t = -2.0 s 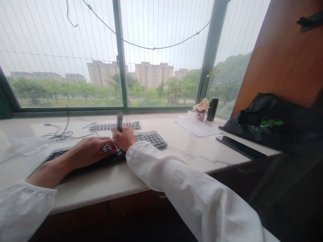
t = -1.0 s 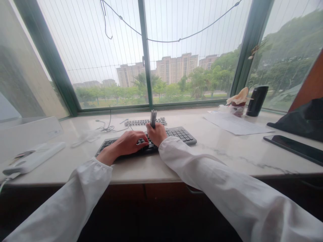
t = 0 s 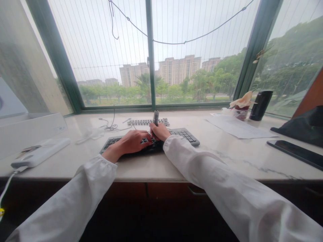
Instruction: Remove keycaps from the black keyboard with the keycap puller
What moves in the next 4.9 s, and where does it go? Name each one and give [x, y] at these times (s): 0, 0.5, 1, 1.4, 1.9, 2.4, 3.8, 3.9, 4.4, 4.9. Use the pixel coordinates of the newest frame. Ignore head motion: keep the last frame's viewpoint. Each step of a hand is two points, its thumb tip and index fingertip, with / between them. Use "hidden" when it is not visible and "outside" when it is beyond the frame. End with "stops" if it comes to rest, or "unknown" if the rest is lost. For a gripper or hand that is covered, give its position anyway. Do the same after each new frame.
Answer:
gray pen-shaped keycap puller: [155, 122] [150, 122] [152, 121] [154, 119] [157, 118] [158, 118] [166, 122] [165, 123] stops
left hand: [151, 143]/[150, 142] [151, 143]/[148, 141] [150, 142]/[150, 141] [152, 143]/[150, 142] [154, 142]/[155, 144] [157, 140]/[155, 143] [151, 140]/[148, 141] [151, 142]/[149, 142] stops
right hand: [151, 125]/[151, 133] [146, 126]/[148, 136] [146, 124]/[146, 134] [150, 121]/[149, 130] [153, 120]/[152, 126] [154, 119]/[153, 126] [157, 123]/[157, 127] [157, 125]/[156, 128] [156, 128]/[155, 129] [155, 128]/[155, 129]

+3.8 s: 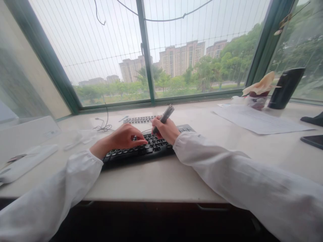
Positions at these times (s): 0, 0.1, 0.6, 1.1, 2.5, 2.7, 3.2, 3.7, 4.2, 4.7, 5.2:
right hand: [152, 122]/[153, 127] [151, 125]/[151, 128] [151, 129]/[150, 130] [150, 129]/[149, 130] [150, 130]/[150, 132] [150, 130]/[149, 132] [149, 129]/[150, 137] [152, 127]/[154, 135] stops

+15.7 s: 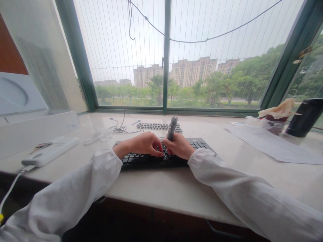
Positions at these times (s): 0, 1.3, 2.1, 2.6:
right hand: [165, 142]/[169, 151] [162, 141]/[166, 148] [163, 140]/[167, 149] [164, 131]/[163, 141]

